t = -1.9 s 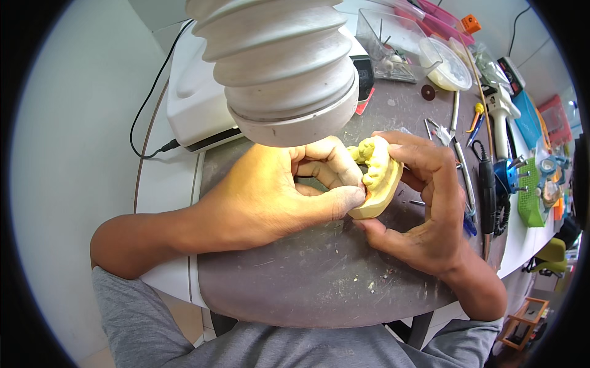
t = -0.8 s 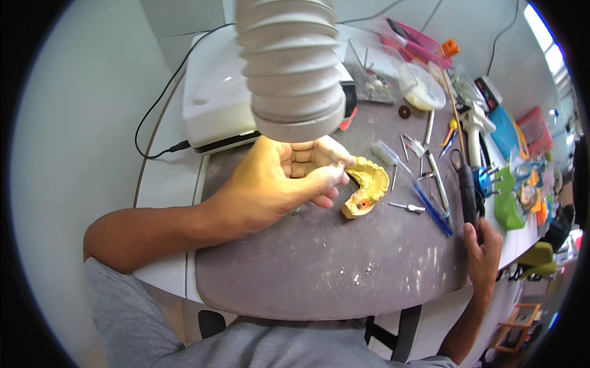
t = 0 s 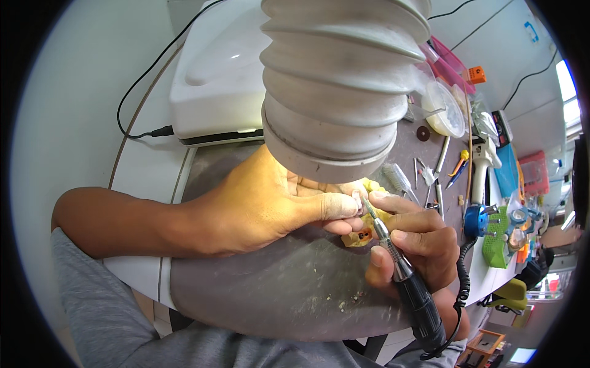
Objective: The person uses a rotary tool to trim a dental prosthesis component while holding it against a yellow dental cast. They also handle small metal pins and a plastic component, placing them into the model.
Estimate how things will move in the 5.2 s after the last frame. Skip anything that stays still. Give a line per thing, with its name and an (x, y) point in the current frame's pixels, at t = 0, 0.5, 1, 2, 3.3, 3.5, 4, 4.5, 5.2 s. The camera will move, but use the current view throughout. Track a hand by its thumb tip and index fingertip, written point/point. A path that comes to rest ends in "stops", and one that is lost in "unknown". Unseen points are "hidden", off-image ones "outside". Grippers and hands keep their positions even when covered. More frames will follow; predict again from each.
black rotary handpiece: (409, 285) (408, 284) (406, 287) (406, 288) (407, 288) (408, 287) (408, 287) (455, 270) (460, 225)
small pink prosthesis piece: (357, 197) (357, 196) (354, 197) (355, 197) (357, 197) (356, 197) (357, 197) (350, 190) (355, 174)
left hand: (360, 203)/(366, 191) (361, 203)/(370, 195) (360, 206)/(367, 185) (354, 204)/(358, 198) (358, 206)/(359, 194) (355, 206)/(357, 194) (359, 207)/(363, 190) (348, 201)/(340, 188) (347, 181)/(350, 174)
right hand: (353, 250)/(395, 234) (350, 253)/(389, 234) (353, 252)/(386, 234) (351, 253)/(384, 234) (352, 255)/(387, 233) (351, 255)/(387, 233) (352, 257)/(385, 232) (411, 235)/(428, 216) (451, 246)/(462, 234)

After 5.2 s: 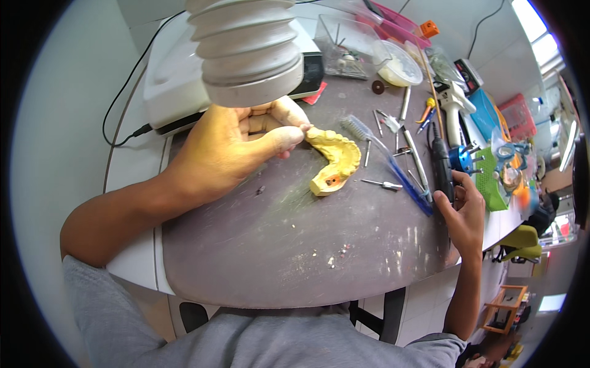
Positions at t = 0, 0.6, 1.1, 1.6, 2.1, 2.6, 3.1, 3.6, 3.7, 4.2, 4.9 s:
black rotary handpiece: (442, 170) (426, 146) stops
small pink prosthesis piece: (305, 128) (325, 159) (326, 167) (327, 174) (327, 181) (331, 175) (332, 167) (325, 170) (327, 169) (327, 172) (327, 175)
small metal abutment pin: (260, 190) hidden hidden hidden hidden (327, 183) (327, 175) (323, 181) (324, 181) (327, 182) (331, 183)
left hand: (299, 135)/(302, 130) (314, 164)/(321, 142) (254, 196)/(256, 182) (292, 175)/(296, 162) (317, 184)/(316, 163) (315, 180)/(315, 185) (316, 180)/(310, 180) (317, 184)/(311, 178) (317, 184)/(311, 176) (323, 182)/(323, 168) (321, 184)/(330, 169)
right hand: (439, 192)/(447, 179) (342, 190)/(343, 163) (381, 218)/(373, 203) (378, 178)/(374, 169) (335, 191)/(332, 177) (343, 185)/(334, 169) (335, 185)/(345, 159) (330, 194)/(334, 173) (332, 194)/(335, 174) (334, 188)/(341, 170) (335, 186)/(342, 177)

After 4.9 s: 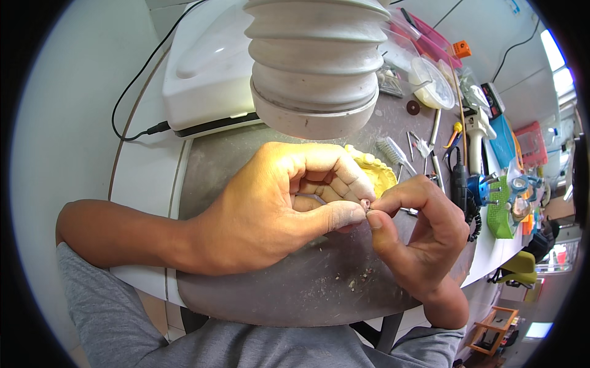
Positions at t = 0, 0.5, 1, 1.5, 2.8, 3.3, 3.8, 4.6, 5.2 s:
small pink prosthesis piece: (365, 203) (366, 202) (368, 204) (368, 208) (362, 204) (365, 207) (369, 204) (365, 217) (369, 206)
left hand: (362, 215)/(369, 198) (362, 212)/(369, 196) (361, 215)/(367, 199) (363, 218)/(367, 201) (355, 214)/(362, 197) (357, 223)/(366, 197) (357, 214)/(357, 200) (355, 218)/(352, 213) (354, 211)/(349, 206)
right hand: (369, 214)/(380, 207) (370, 214)/(382, 205) (373, 215)/(384, 204) (374, 217)/(382, 207) (364, 217)/(375, 207) (361, 219)/(369, 204) (363, 217)/(374, 202) (366, 223)/(375, 209) (369, 216)/(369, 199)

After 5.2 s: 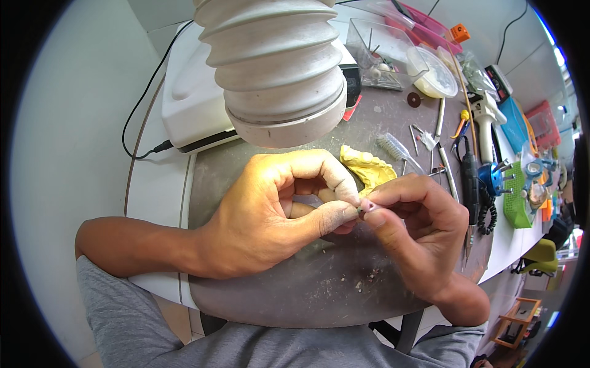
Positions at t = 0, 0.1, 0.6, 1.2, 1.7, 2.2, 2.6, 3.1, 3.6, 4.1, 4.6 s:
small pink prosthesis piece: (367, 206) (366, 205) (362, 213) (361, 215) (361, 200) (362, 202) (362, 205) (403, 174) (386, 177) (369, 180) (368, 181)
small metal abutment pin: (361, 213) (361, 212) (365, 215) (366, 218) (356, 205) (363, 211) (364, 213) (408, 172) hidden hidden hidden
left hand: (350, 213)/(347, 208) (351, 212)/(348, 207) (348, 215)/(346, 210) (346, 217)/(346, 212) (348, 214)/(346, 197) (352, 215)/(352, 196) (353, 216)/(350, 203) (345, 224)/(360, 149) (348, 202)/(348, 177) (352, 195)/(352, 169) (349, 193)/(352, 169)
right hand: (368, 216)/(367, 200) (369, 215)/(368, 198) (363, 223)/(365, 204) (365, 225)/(369, 208) (364, 217)/(360, 200) (366, 218)/(362, 204) (363, 218)/(357, 206) (410, 176)/(405, 165) (388, 189)/(391, 175) (381, 192)/(378, 180) (380, 190)/(379, 181)

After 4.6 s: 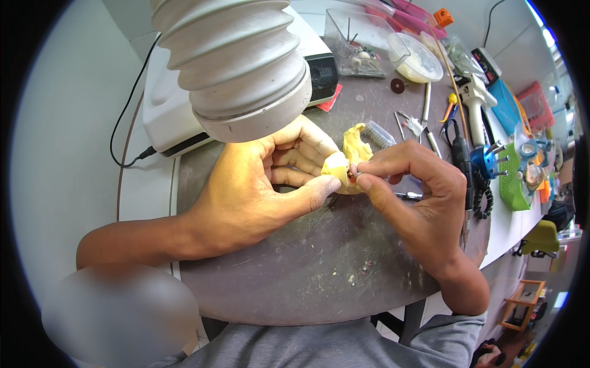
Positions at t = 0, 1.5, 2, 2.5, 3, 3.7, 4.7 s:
small pink prosthesis piece: (353, 171) (354, 176) (356, 176) (354, 180) (349, 189) stops
left hand: (334, 185)/(336, 160) (334, 191)/(337, 160) (336, 191)/(336, 160) (338, 195)/(338, 163) (332, 213)/(334, 176) (330, 215)/(337, 184) (329, 213)/(337, 176)
right hand: (367, 180)/(365, 170) (366, 182)/(366, 178) (376, 173)/(371, 167) (365, 186)/(363, 181) (366, 196)/(361, 184) (366, 200)/(359, 186) (372, 196)/(371, 185)

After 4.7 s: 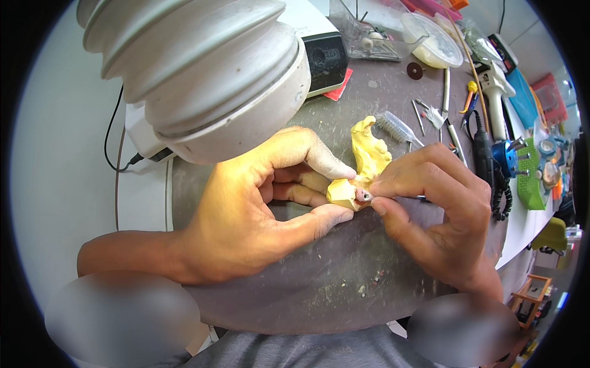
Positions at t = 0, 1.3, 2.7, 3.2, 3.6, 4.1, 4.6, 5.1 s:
small pink prosthesis piece: (363, 195) (362, 195) (429, 191) (399, 234) stops
small metal screwdriver: (419, 197) (419, 197) (419, 197) (422, 194) (404, 198) (377, 188) (381, 173) (373, 175)
left hand: (338, 221)/(347, 178) (337, 221)/(350, 177) (321, 207)/(335, 178) (321, 198)/(333, 172) (320, 202)/(332, 179) (330, 205)/(341, 181) (334, 200)/(340, 174) (335, 203)/(338, 180)
right hand: (387, 199)/(387, 188) (380, 203)/(376, 185) (435, 201)/(438, 186) (440, 206)/(449, 199) (432, 205)/(430, 193) (402, 194)/(394, 184) (380, 192)/(402, 164) (364, 184)/(412, 180)

